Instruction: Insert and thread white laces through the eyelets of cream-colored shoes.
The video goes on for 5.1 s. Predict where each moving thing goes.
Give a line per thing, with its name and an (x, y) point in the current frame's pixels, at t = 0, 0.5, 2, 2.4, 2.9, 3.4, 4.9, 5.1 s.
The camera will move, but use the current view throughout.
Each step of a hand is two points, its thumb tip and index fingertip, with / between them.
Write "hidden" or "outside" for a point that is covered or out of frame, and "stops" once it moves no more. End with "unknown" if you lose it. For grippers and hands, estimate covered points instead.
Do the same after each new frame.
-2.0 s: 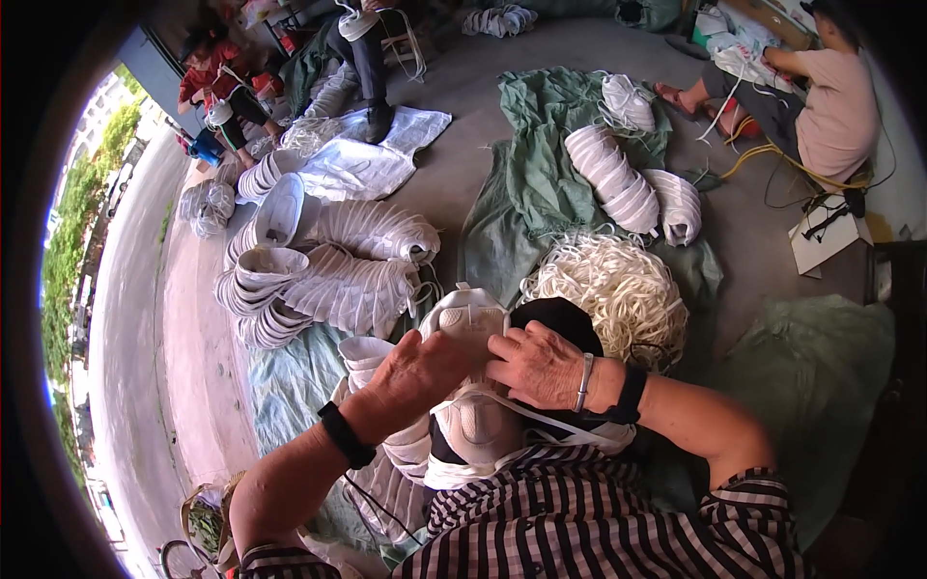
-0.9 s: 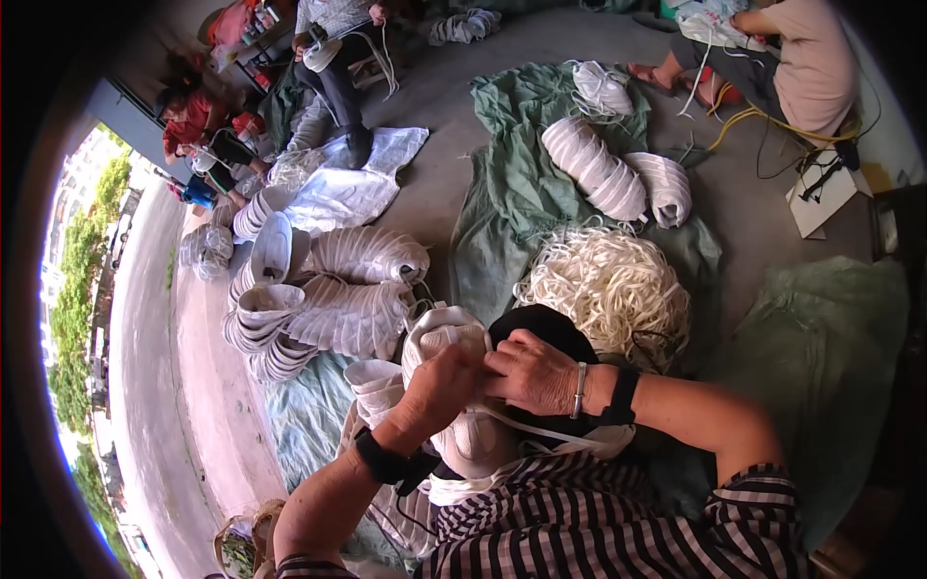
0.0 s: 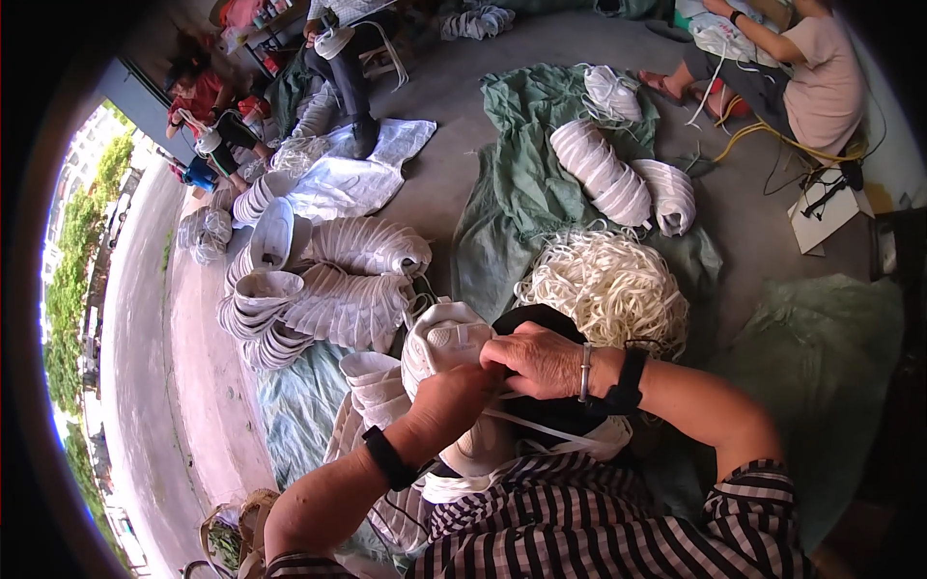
white shoelace: (514, 420) (503, 412) (466, 391) (481, 379) (484, 388) (461, 391) stops
left hand: (482, 390)/(489, 381) (452, 369)/(457, 371) (419, 426)/(425, 421) (445, 410)/(435, 410) (454, 410)/(454, 396) (380, 363)/(386, 358) (427, 406)/(418, 405) (416, 398)/(410, 399)
right hand: (503, 382)/(488, 367) (472, 365)/(462, 358) (503, 349)/(506, 364) (568, 312)/(568, 309) (549, 306)/(545, 313) (499, 354)/(504, 347) (502, 401)/(501, 406) (504, 413)/(509, 418)

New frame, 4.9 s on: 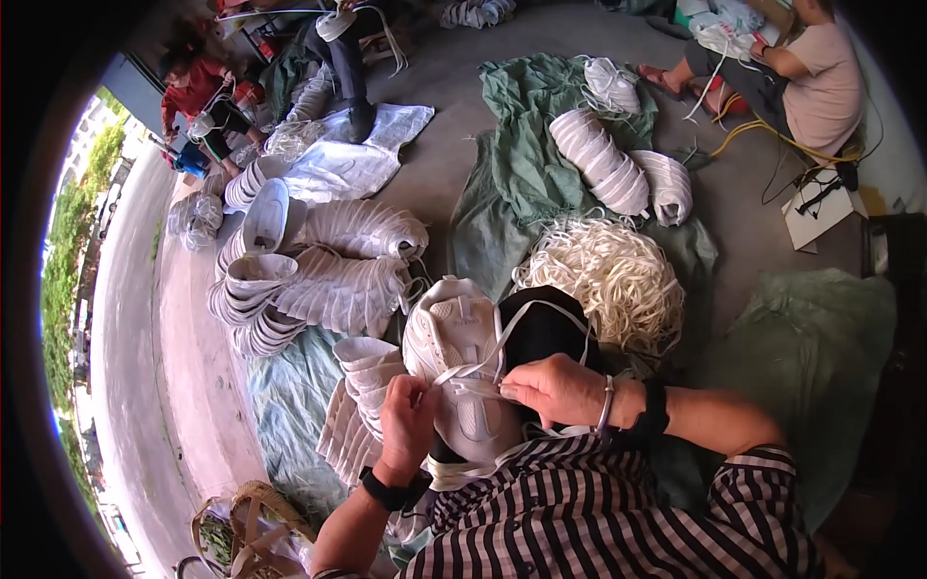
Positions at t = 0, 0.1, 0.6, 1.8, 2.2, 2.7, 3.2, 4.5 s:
white shoelace: (471, 372) (465, 374) (459, 373) (480, 378) (484, 388) (465, 387) (469, 384) (471, 393)
left hand: (428, 389)/(419, 388) (419, 380)/(412, 382) (366, 337)/(365, 334) (356, 381)/(367, 381) (461, 390)/(459, 378) (387, 369)/(405, 370) (422, 385)/(429, 377) (435, 380)/(452, 354)
right hand: (510, 382)/(508, 387) (510, 394)/(515, 400) (522, 391)/(521, 384) (630, 312)/(621, 302) (513, 364)/(517, 358) (507, 367)/(512, 362) (503, 366)/(510, 368) (499, 368)/(490, 361)

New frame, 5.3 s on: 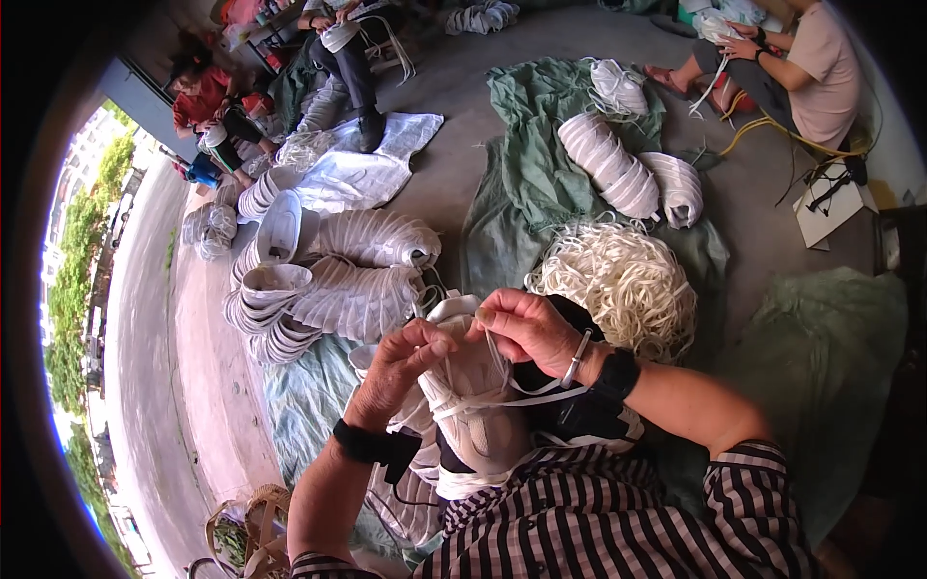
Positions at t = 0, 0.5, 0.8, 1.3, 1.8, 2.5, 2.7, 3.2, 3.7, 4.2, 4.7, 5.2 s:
white shoelace: (478, 401) (470, 395) (463, 344) (481, 375) (476, 371) (474, 383) (468, 377) (464, 372) (476, 379) stops
left hand: (449, 351)/(455, 353) (463, 359)/(468, 334) (447, 351)/(466, 347) (301, 368)/(313, 365) (423, 361)/(432, 367) (414, 387)/(411, 388) (376, 359)/(378, 356) (290, 355)/(290, 359) (335, 385)/(343, 392) (449, 375)/(455, 366) (446, 386)/(445, 391) (447, 379)/(452, 387)
right hand: (479, 334)/(480, 345) (460, 326)/(457, 347) (470, 361)/(458, 370) (715, 250)/(710, 252) (607, 276)/(606, 292) (533, 396)/(533, 396) (524, 373)/(529, 379) (519, 338)/(510, 337) (621, 341)/(620, 350) (532, 345)/(534, 343) (522, 362)/(530, 358) (525, 363)/(522, 361)

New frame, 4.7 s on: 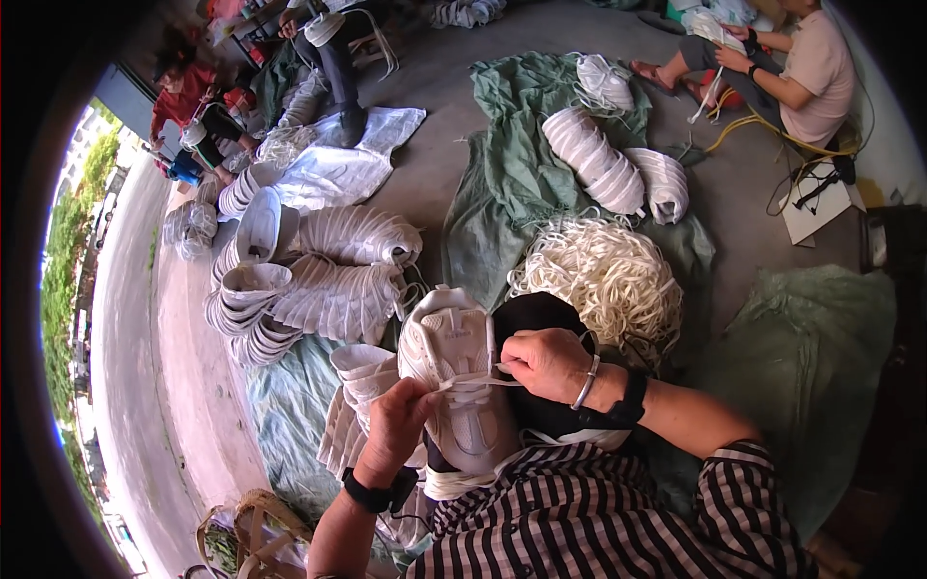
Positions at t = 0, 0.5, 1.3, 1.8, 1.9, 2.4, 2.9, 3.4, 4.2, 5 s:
white shoelace: (466, 381) (465, 381) (455, 379) (474, 392) (450, 394) (476, 387) (483, 384) (499, 369) (493, 371) (461, 393)
cream-colored shoe upper: (456, 379) (456, 379) (458, 382) (468, 397) (462, 392) (456, 388) stops
left hand: (427, 391)/(426, 396) (428, 384)/(433, 392) (431, 372)/(443, 348) (450, 370)/(462, 356) (456, 360)/(462, 350) (444, 357)/(445, 346) (432, 368)/(464, 339) (459, 373)/(474, 348) (469, 378)/(468, 363) (444, 373)/(451, 345)
right hand: (504, 365)/(512, 361) (507, 366)/(504, 364) (503, 362)/(496, 356) (504, 369)/(503, 366) (500, 366)/(501, 362) (520, 226)/(511, 235) (512, 321)/(507, 324) (512, 306)/(506, 311) (485, 350)/(485, 345) (469, 358)/(474, 356)

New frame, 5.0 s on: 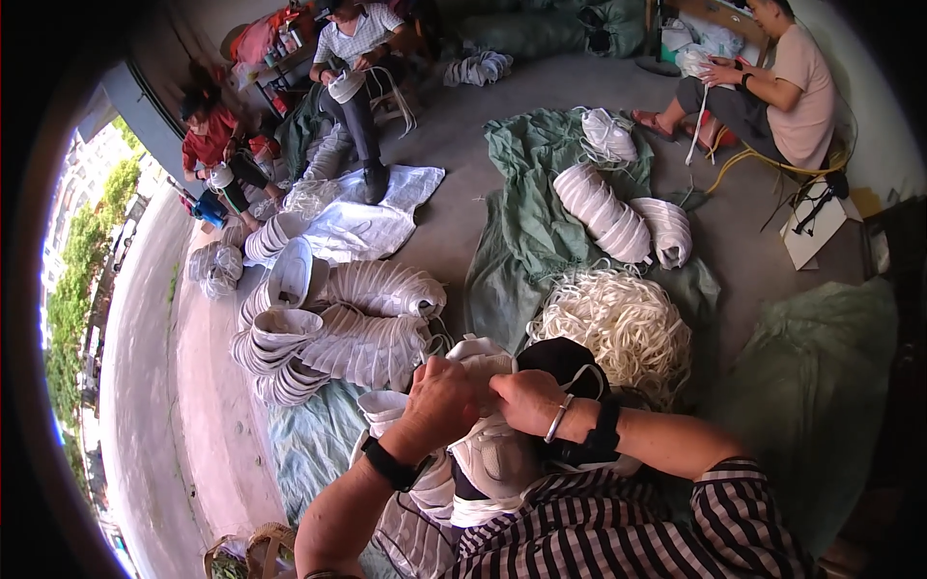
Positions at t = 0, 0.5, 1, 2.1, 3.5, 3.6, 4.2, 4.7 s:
white shoelace: (490, 428) (498, 427) (507, 408) (507, 408) (500, 407) (500, 407) (500, 400) (483, 405)
left hand: (475, 410)/(481, 386) (488, 405)/(489, 376) (476, 408)/(499, 379) (460, 428)/(463, 434) (456, 448)/(463, 440) (469, 428)/(476, 421) (457, 426)/(445, 422) (364, 383)/(367, 387)
right hand: (497, 396)/(502, 395) (465, 375)/(458, 365) (524, 415)/(533, 412) (539, 431)/(551, 431) (530, 397)/(524, 393) (526, 402)/(525, 399) (562, 386)/(566, 379) (529, 414)/(527, 411)

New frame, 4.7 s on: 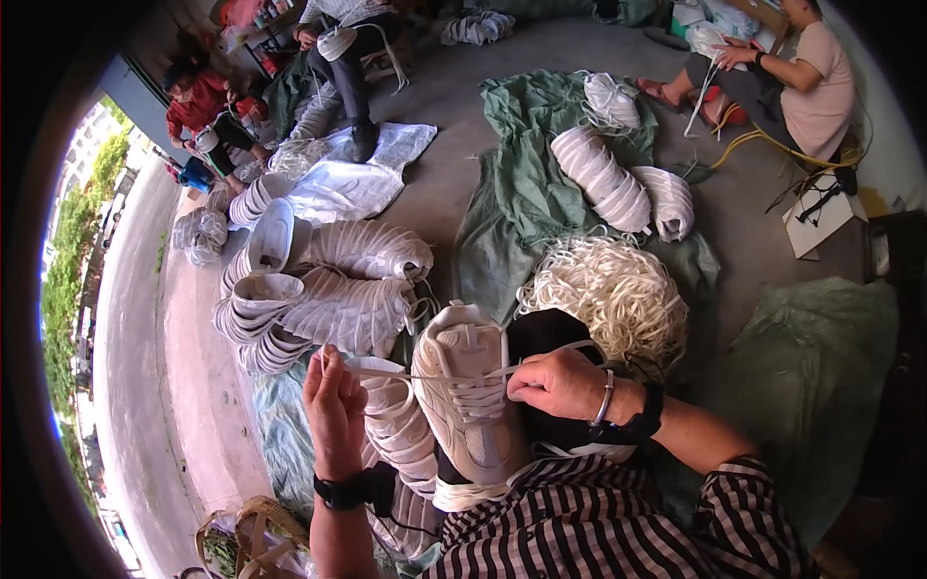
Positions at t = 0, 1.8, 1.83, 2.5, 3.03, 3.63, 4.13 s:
left hand: (338, 354)/(342, 358) (441, 393)/(440, 391) (441, 391)/(440, 389) (441, 384)/(438, 380) (439, 388)/(441, 376) (459, 352)/(458, 356) (444, 342)/(452, 352)
right hand: (517, 391)/(515, 387) (516, 371)/(518, 368) (516, 371)/(518, 368) (516, 373)/(517, 369) (506, 375)/(512, 369) (511, 375)/(504, 364) (495, 360)/(500, 355)

